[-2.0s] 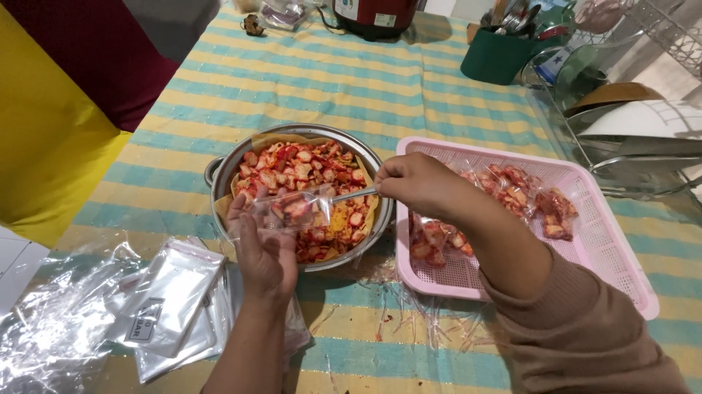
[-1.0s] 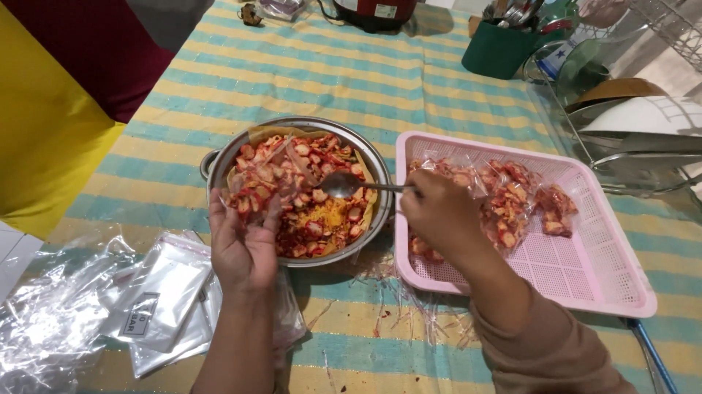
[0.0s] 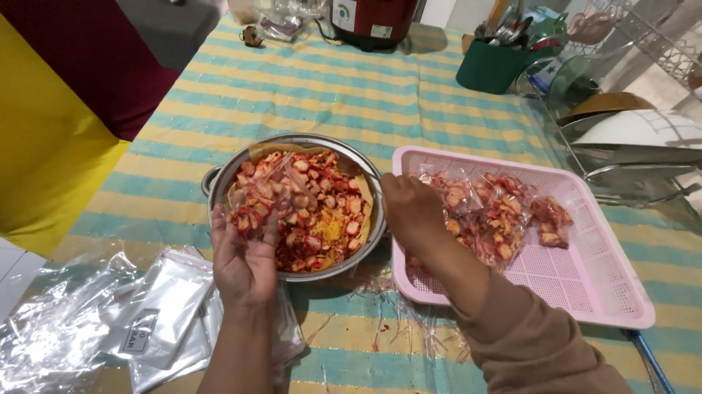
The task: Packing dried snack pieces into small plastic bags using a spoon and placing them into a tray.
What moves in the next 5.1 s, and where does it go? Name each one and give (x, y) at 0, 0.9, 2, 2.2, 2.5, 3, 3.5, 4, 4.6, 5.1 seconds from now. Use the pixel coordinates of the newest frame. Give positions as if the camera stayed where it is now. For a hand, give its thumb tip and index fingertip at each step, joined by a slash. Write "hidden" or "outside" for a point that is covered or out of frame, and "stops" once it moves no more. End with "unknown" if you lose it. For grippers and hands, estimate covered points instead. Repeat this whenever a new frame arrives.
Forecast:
metal spoon: (371, 177) (362, 195) (351, 229) (353, 228) (353, 233) (374, 222) (356, 236) (354, 238) (351, 243) (363, 236)
right hand: (390, 194)/(390, 197) (381, 213)/(378, 208) (374, 235)/(370, 236) (373, 236)/(370, 234) (381, 239)/(376, 242) (397, 229)/(389, 229) (377, 244)/(372, 244) (380, 240)/(375, 242) (382, 247)/(375, 246) (397, 235)/(390, 235)

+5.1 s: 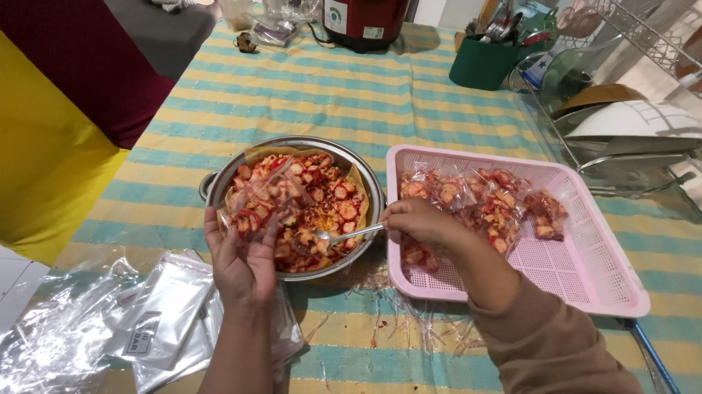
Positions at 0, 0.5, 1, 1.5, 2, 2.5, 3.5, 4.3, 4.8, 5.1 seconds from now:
metal spoon: (356, 232) (340, 234) (332, 237) (356, 223) (381, 181) (316, 196) (342, 190) (352, 197) (360, 204) (371, 196)
small clear plastic snack bag: (262, 202) (260, 205) (259, 204) (264, 202) (264, 204) (272, 207) (275, 199) (278, 203) (278, 201) (274, 200)
left hand: (232, 229)/(208, 209) (232, 229)/(209, 209) (232, 228)/(210, 208) (233, 227)/(208, 209) (238, 226)/(217, 205) (246, 225)/(229, 204) (248, 218)/(245, 204) (252, 219)/(245, 197) (248, 218)/(243, 199) (239, 220)/(238, 202)
right hand: (390, 230)/(383, 231) (362, 239)/(359, 239) (350, 234)/(346, 233) (391, 229)/(384, 227) (435, 177)/(426, 176) (364, 194)/(350, 193) (388, 192)/(376, 188) (391, 193)/(388, 194) (399, 199)/(394, 200) (414, 195)/(411, 193)

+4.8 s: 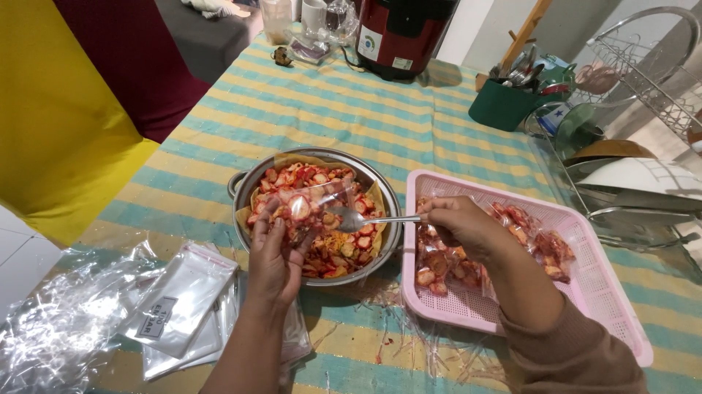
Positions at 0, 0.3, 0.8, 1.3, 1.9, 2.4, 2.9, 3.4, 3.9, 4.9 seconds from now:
metal spoon: (389, 220) (400, 214) (379, 240) stops
small clear plastic snack bag: (307, 208) (303, 206) (296, 208) (344, 260) (377, 268) (367, 267) (370, 270) (370, 275) (371, 272) (369, 299)
left hand: (278, 220)/(274, 201) (269, 220)/(268, 203) (276, 225)/(266, 204) (336, 259)/(334, 221) (357, 280)/(368, 242) (373, 285)/(363, 246) (362, 275)/(359, 269) (363, 276)/(363, 263) (358, 270)/(358, 270) (360, 270)/(368, 256)
right hand: (423, 221)/(418, 222) (437, 219)/(434, 217) (399, 259)/(392, 255) (392, 261)/(388, 215) (398, 249)/(385, 244) (384, 263)/(377, 261) (382, 265)/(381, 263) (383, 270)/(377, 262) (387, 264)/(384, 261) (421, 242)/(419, 230)

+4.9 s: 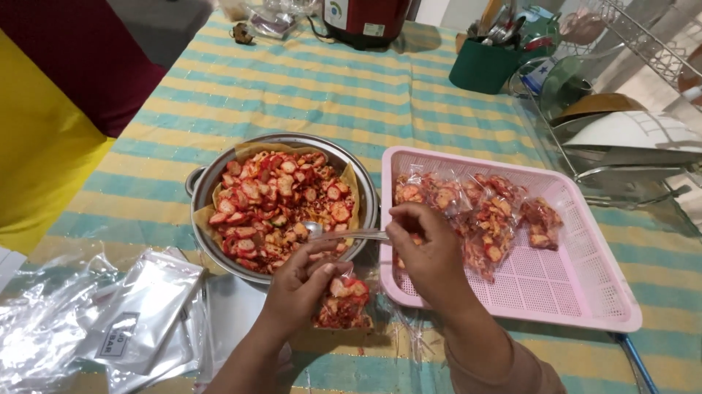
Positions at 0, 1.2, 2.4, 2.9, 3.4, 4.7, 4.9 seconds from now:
small clear plastic snack bag: (342, 295) (355, 325) (343, 284) (352, 278) (349, 280) (352, 264) (354, 262)
left hand: (330, 265)/(339, 249) (355, 296)/(362, 269) (321, 261)/(326, 252) (323, 264)/(333, 255) (312, 273)/(322, 271) (329, 281)/(321, 271) (335, 281)/(324, 279)
right hand: (391, 231)/(389, 218) (362, 260)/(359, 265) (357, 267)/(351, 264) (370, 250)/(361, 248) (382, 256)/(364, 259) (397, 247)/(385, 256) (400, 247)/(387, 254)

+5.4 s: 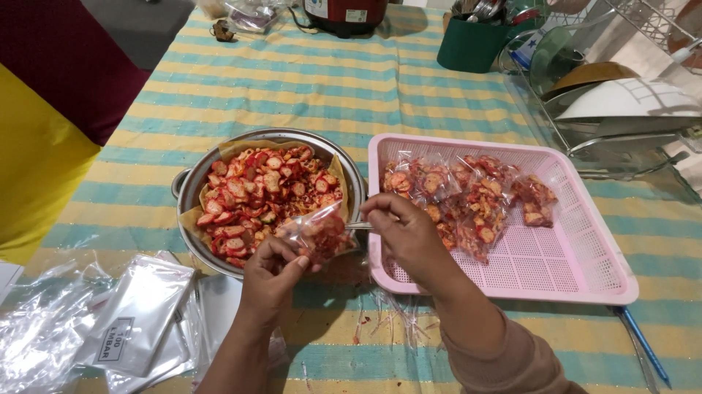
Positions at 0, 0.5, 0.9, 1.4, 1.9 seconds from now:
right hand: (372, 217)/(360, 213) (347, 241)/(355, 243) (349, 240)/(357, 244) (345, 241)/(354, 237) (336, 263)/(330, 233)

